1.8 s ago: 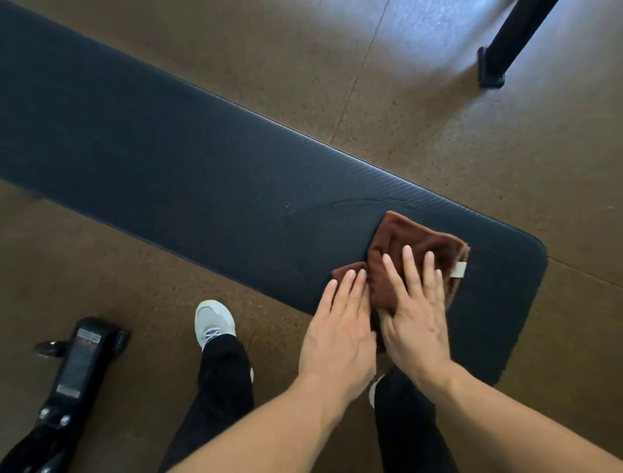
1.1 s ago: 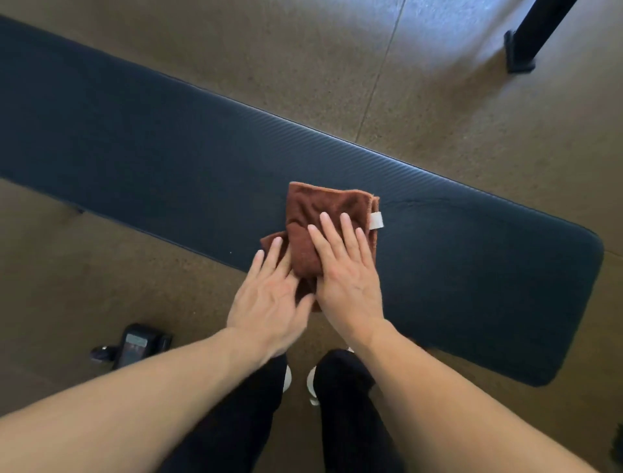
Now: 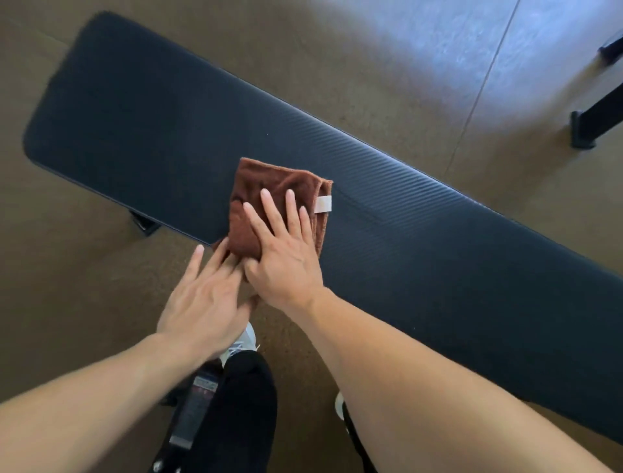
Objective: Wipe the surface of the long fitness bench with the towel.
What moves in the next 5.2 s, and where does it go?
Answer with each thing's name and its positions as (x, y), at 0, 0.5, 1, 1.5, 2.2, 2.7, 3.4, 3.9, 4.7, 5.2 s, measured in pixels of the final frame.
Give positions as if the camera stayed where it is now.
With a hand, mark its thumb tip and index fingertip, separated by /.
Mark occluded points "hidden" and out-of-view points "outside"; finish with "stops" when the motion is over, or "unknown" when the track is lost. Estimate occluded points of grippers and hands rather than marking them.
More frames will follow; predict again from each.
brown towel: (277, 213) (393, 266) (271, 200) (61, 115) (53, 126) (145, 178) (55, 133) (272, 242) (204, 203) (206, 208)
left hand: (257, 291)/(249, 250) (407, 346)/(378, 273) (245, 280)/(228, 238) (42, 172)/(17, 136) (68, 244)/(42, 215) (95, 244)/(49, 211) (45, 239)/(14, 202) (186, 226)/(162, 188) (175, 334)/(140, 292) (200, 290)/(156, 259)
right hand: (247, 252)/(248, 203) (391, 309)/(376, 257) (241, 253)/(245, 201) (26, 138)/(27, 99) (37, 177)/(16, 126) (152, 258)/(116, 186) (51, 171)/(15, 125) (277, 279)/(248, 243) (170, 237)/(144, 167) (198, 248)/(165, 199)

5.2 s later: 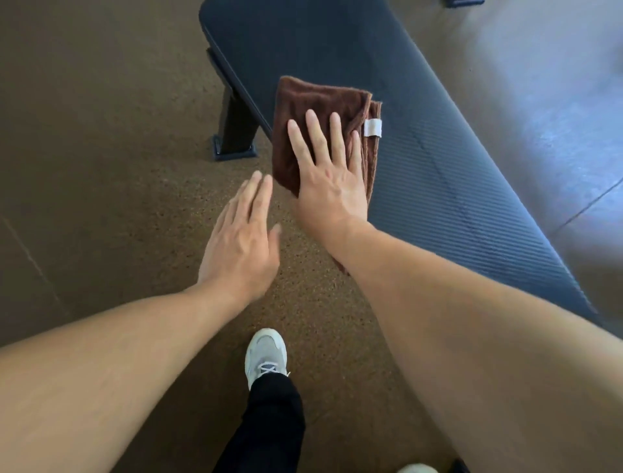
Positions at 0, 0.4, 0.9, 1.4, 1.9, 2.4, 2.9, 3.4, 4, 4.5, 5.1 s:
brown towel: (326, 151) (431, 305) outside (440, 313) (532, 470) outside outside outside (620, 423) outside outside
left hand: (278, 222)/(261, 167) (380, 295)/(378, 250) (462, 363)/(418, 299) (347, 371)/(346, 317) (476, 457)/(495, 405) outside outside outside outside/(558, 425) outside/(555, 421) outside
right hand: (293, 184)/(298, 120) (394, 343)/(409, 288) outside (400, 346)/(418, 296) outside/(518, 451) outside outside outside (608, 419)/(595, 368) outside outside/(621, 425)

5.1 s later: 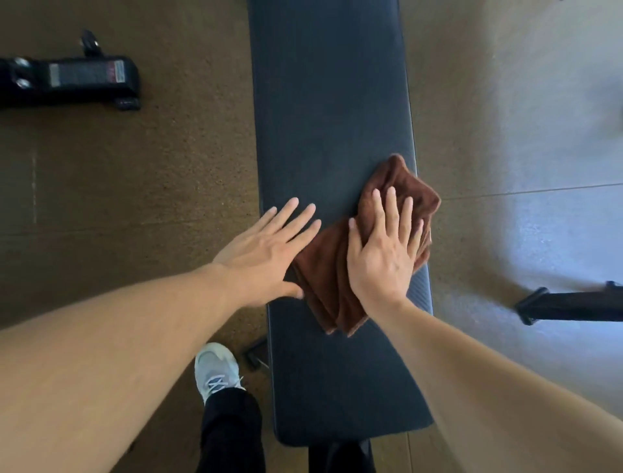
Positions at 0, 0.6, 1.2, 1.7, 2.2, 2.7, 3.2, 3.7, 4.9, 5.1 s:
brown towel: (368, 246) (307, 240) (391, 172) (386, 177) (378, 394) (335, 344) (366, 124) (368, 129) outside outside
left hand: (310, 287)/(319, 209) (275, 310)/(258, 235) (400, 236)/(364, 187) (433, 254)/(380, 205) outside (354, 408)/(296, 393) (404, 189)/(302, 201) (395, 225)/(305, 194) (360, 18)/(308, 40) (366, 23)/(307, 40)
right hand: (356, 219)/(379, 192) (271, 220)/(284, 182) (375, 161)/(381, 124) (370, 166)/(359, 129) (375, 444)/(337, 419) (305, 349)/(272, 329) (344, 118)/(317, 96) (341, 143)/(316, 108) outside outside

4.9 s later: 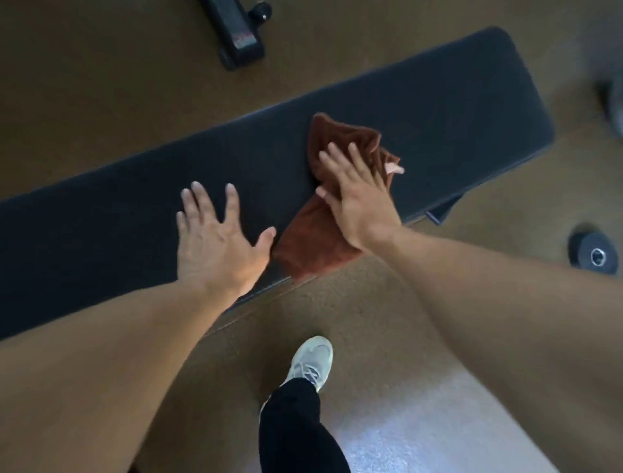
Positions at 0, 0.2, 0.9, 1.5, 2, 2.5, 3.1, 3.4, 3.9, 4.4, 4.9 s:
brown towel: (336, 198) (379, 185) (204, 264) (453, 163) (436, 171) (286, 228) (448, 134) (497, 135) (492, 102) (509, 131) (473, 165)
left hand: (270, 225)/(227, 181) (272, 234)/(228, 180) (142, 268)/(125, 218) (383, 229)/(367, 138) (388, 235)/(372, 137) (238, 233)/(237, 162) (458, 99)/(424, 69) (491, 131)/(497, 41) (483, 142)/(498, 44) (487, 139)/(498, 40) (453, 167)/(481, 89)
right hand: (322, 186)/(325, 150) (362, 165)/(372, 134) (180, 296)/(170, 252) (440, 148)/(448, 118) (405, 179)/(408, 148) (245, 257)/(244, 214) (432, 104)/(435, 77) (533, 81)/(530, 88) (512, 27)/(498, 42) (546, 83)/(530, 100) (529, 137)/(549, 154)

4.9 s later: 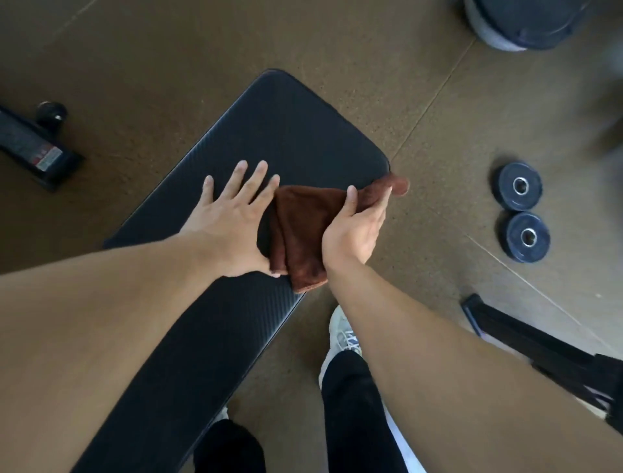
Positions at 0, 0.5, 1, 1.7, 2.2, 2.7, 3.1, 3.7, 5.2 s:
brown towel: (321, 231) (283, 311) (286, 302) outside outside outside outside outside outside
left hand: (286, 269)/(276, 168) (184, 408)/(211, 289) (179, 415)/(218, 292) outside outside outside outside outside outside
right hand: (359, 186)/(393, 184) (264, 290)/(297, 250) (264, 284)/(298, 252) outside/(113, 463) outside/(105, 457) outside/(97, 460) outside outside outside

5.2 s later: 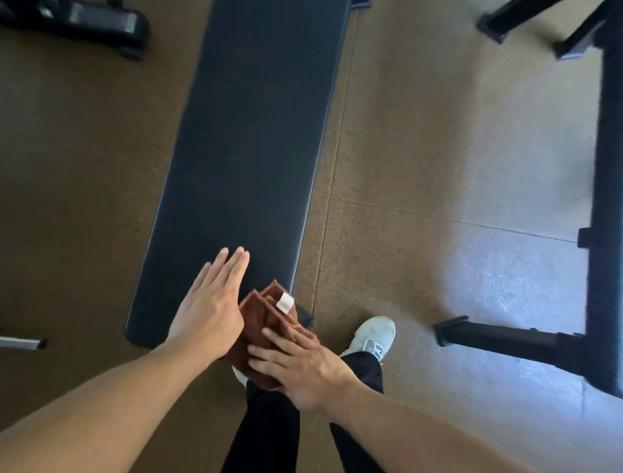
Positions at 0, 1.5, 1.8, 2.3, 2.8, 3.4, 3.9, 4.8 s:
brown towel: (268, 334) outside outside outside outside outside outside outside
left hand: (237, 288)/(239, 238) outside outside outside (608, 262)/outside (594, 235)/outside (604, 113)/outside (600, 121)/outside
right hand: (271, 385)/(254, 358) outside outside outside (604, 340)/outside (601, 288)/outside (614, 119)/outside (605, 265)/outside

